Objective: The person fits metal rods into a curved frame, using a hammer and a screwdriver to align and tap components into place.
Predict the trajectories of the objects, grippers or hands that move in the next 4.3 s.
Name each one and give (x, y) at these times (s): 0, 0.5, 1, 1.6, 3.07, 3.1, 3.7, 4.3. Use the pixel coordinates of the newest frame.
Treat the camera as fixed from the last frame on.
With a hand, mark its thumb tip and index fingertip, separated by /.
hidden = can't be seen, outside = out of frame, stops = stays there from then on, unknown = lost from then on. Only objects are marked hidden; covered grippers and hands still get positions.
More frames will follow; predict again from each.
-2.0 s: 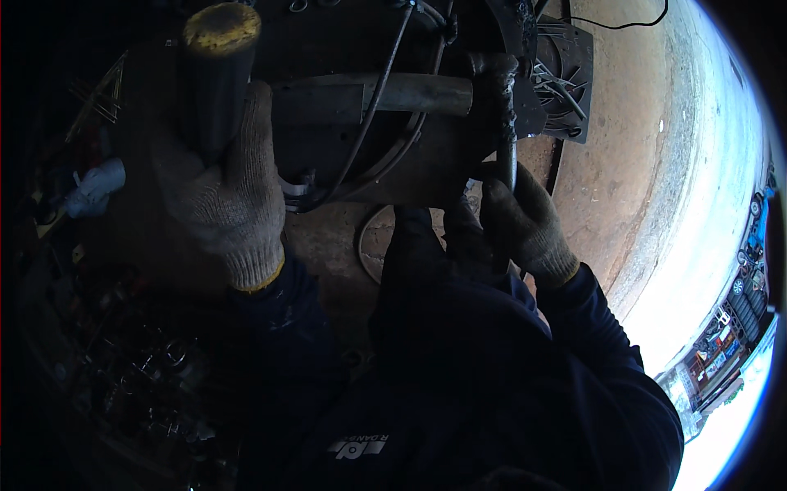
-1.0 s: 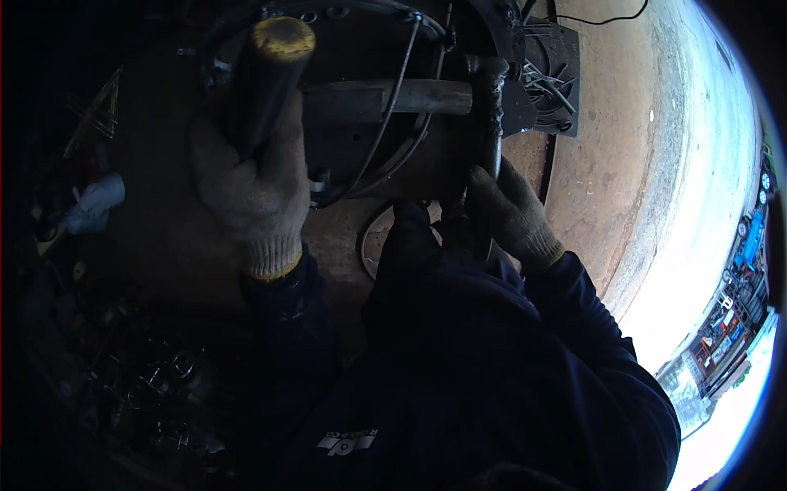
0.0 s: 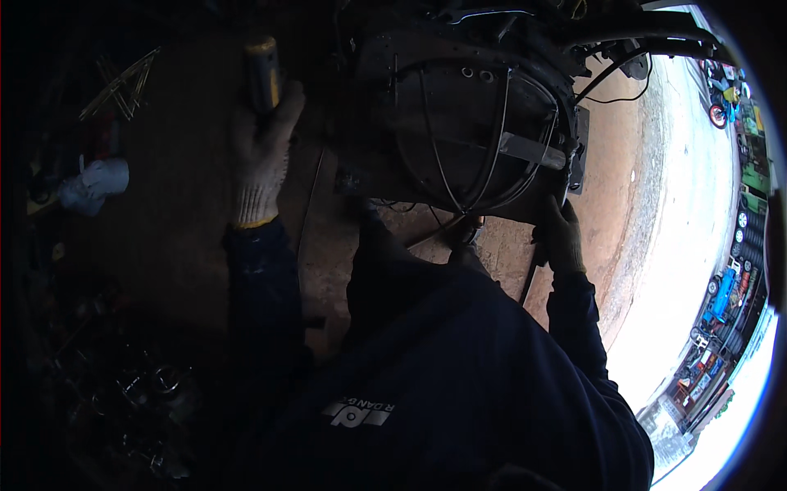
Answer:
black and yellow screwdriver: (263, 88) (333, 84) (366, 130) (322, 169) (312, 166) (313, 166) (212, 113) (275, 93)
metal-handled ball-peen hammer: (564, 190) (549, 267) (499, 298) (378, 326) (270, 290) (269, 290) (325, 93) (427, 32)
left hand: (300, 94)/(282, 75) (348, 101)/(346, 81) (371, 153)/(372, 128) (313, 211)/(327, 215) (288, 182)/(289, 203) (285, 185)/(287, 204) (194, 143)/(201, 170) (256, 122)/(267, 134)
right hand: (549, 194)/(543, 198) (533, 264)/(526, 261) (485, 293)/(480, 291) (364, 317)/(364, 308) (262, 283)/(270, 277) (260, 283)/(269, 278) (293, 96)/(323, 104) (282, 126)/(316, 116)

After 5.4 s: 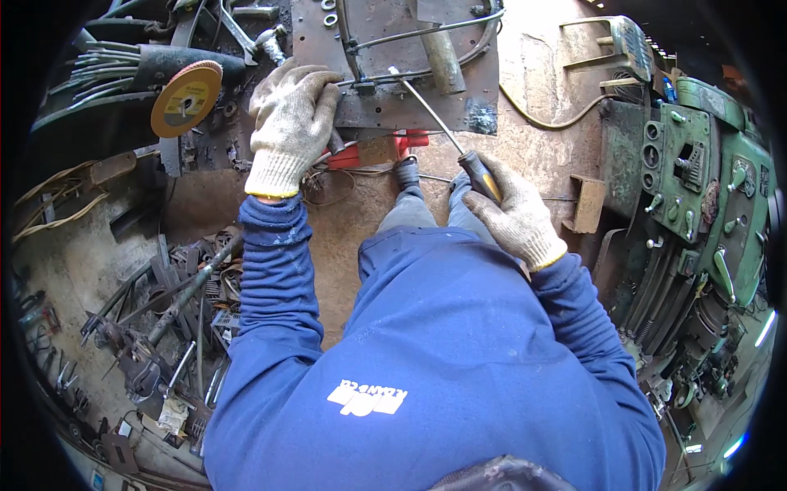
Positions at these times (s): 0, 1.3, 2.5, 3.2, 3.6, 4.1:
black and yellow screwdriver: (462, 153) (458, 185) (454, 182) (445, 159) (444, 158) (433, 146)
left hand: (332, 88)/(333, 77) (331, 96)/(329, 89) (324, 99)/(325, 89) (333, 99)/(332, 93) (360, 100)/(335, 100) (365, 97)/(334, 101)
right hand: (464, 197)/(477, 159) (462, 220)/(467, 181) (458, 216)/(459, 175) (457, 197)/(457, 160) (457, 199)/(460, 160) (441, 178)/(444, 148)

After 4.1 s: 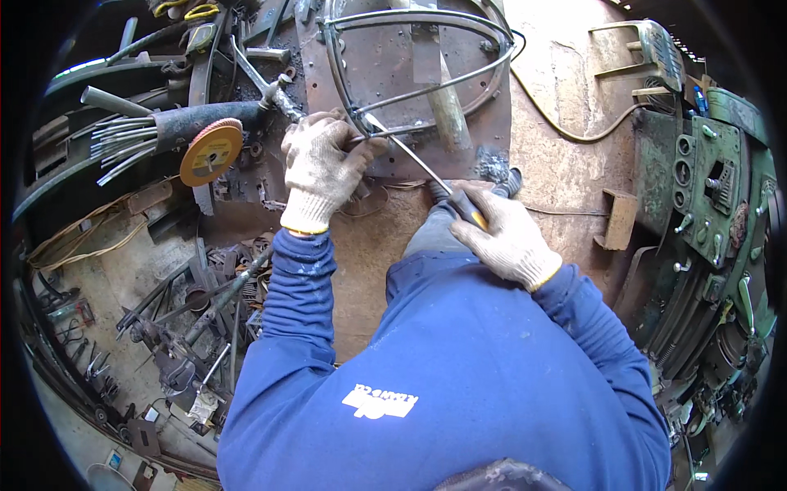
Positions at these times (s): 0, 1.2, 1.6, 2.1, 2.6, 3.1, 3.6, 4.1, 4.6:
black and yellow screwdriver: (448, 191) (502, 204) (585, 161) (593, 25) outside outside outside outside outside
left hand: (381, 145)/(352, 149) (378, 141)/(335, 112) (335, 81)/(324, 93) (397, 130)/(363, 132) (492, 115)/(476, 109) (495, 95)/(484, 95) (497, 101)/(488, 96) (387, 106)/(347, 110) (459, 147)/(418, 162)
right hand: (453, 225)/(459, 191) (514, 240)/(516, 204) (598, 196)/(592, 165) (604, 55)/(578, 44) (497, 12)/(475, 16) (499, 15)/(475, 20) outside outside outside

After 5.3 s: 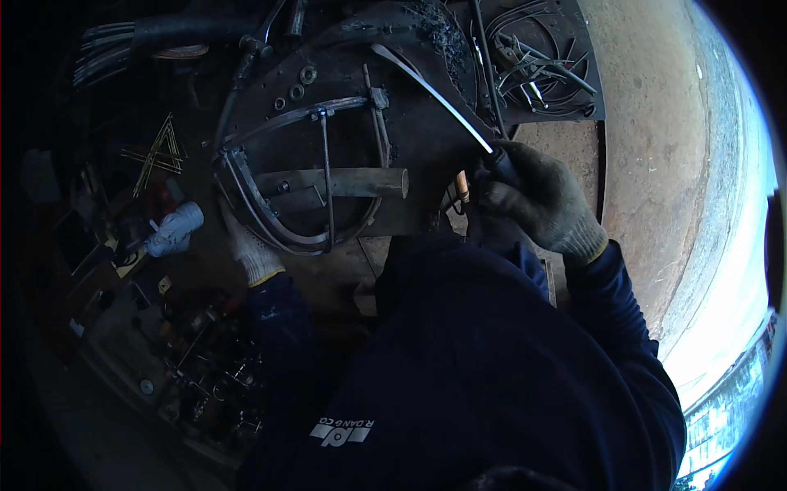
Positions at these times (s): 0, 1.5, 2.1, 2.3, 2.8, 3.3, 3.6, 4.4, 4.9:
black and yellow screwdriver: (486, 147) (506, 137) (513, 126) (513, 126) (506, 139) (507, 129) (485, 112) (490, 108) (511, 126)
metal-handled ball-peen hammer: (231, 96) (231, 96) (231, 96) (231, 96) (231, 96) (231, 96) (231, 96) (467, 193) (600, 282)
left hand: (227, 202)/(240, 189) (245, 217)/(249, 209) (249, 219)/(251, 211) (249, 226)/(250, 219) (458, 190)/(449, 148) (535, 155)/(542, 120) (532, 157)/(528, 123) (535, 153)/(522, 130) (524, 144)/(535, 113)
right hand: (484, 194)/(480, 150) (524, 156)/(510, 124) (532, 148)/(515, 113) (535, 150)/(517, 119) (552, 116)/(537, 93) outside (263, 60)/(254, 46) (269, 59)/(237, 26) (631, 253)/(625, 210)

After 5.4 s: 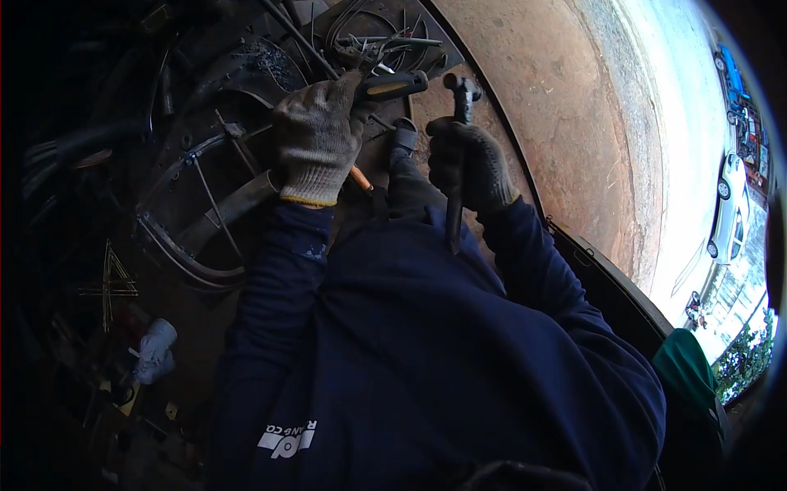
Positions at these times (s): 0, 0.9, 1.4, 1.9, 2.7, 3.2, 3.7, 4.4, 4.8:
black and yellow screwdriver: (350, 96) (343, 102) (344, 105) (347, 107) (351, 106) (360, 86) (333, 60) (372, 139) (366, 144)
metal-handled ball-peen hammer: (459, 160) (508, 133) (512, 145) (463, 160) (458, 163) (472, 128) (476, 117) (472, 129) (471, 157)
left hand: (367, 101)/(354, 74) (359, 108)/(356, 73) (362, 109)/(360, 76) (368, 113)/(362, 83) (390, 110)/(373, 80) (406, 85)/(381, 59) (385, 54)/(350, 24) (418, 155)/(413, 120) (405, 160)/(402, 128)
right hand: (453, 127)/(432, 127) (504, 94)/(497, 91) (505, 109)/(499, 106) (463, 133)/(459, 130) (439, 140)/(434, 134) (452, 100)/(446, 94) (454, 88)/(447, 85) (451, 104)/(445, 100) (454, 130)/(450, 123)

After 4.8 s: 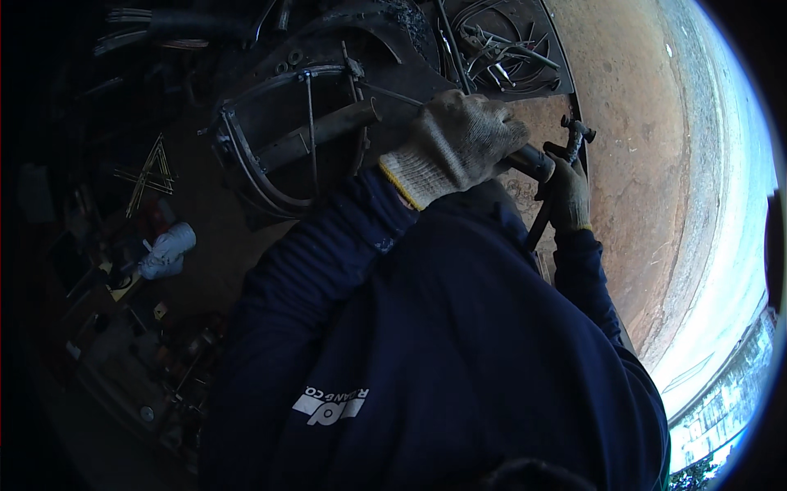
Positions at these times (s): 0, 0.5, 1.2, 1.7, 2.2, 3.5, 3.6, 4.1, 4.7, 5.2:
black and yellow screwdriver: (477, 133) (467, 116) (467, 106) (463, 109) (481, 93) (490, 158) (486, 155) (472, 124) (477, 126) (471, 110)
metal-handled ball-peen hammer: (557, 184) (532, 219) (515, 220) (523, 222) (542, 232) (559, 181) (559, 182) (544, 193) (547, 205) (559, 236)
left hand: (505, 162)/(516, 132) (493, 133)/(498, 114) (490, 126)/(497, 108) (486, 126)/(492, 108) (507, 111)/(515, 93) (536, 179)/(546, 165) (531, 177)/(542, 163) (496, 156)/(515, 130) (490, 149)/(505, 127) (491, 131)/(502, 111)
right hand: (551, 153)/(547, 145) (534, 189)/(526, 177) (526, 197)/(519, 190) (517, 194)/(512, 184) (543, 205)/(538, 194) (549, 155)/(543, 148) (548, 155)/(542, 148) (538, 163)/(534, 157) (542, 174)/(536, 169) (566, 206)/(554, 194)

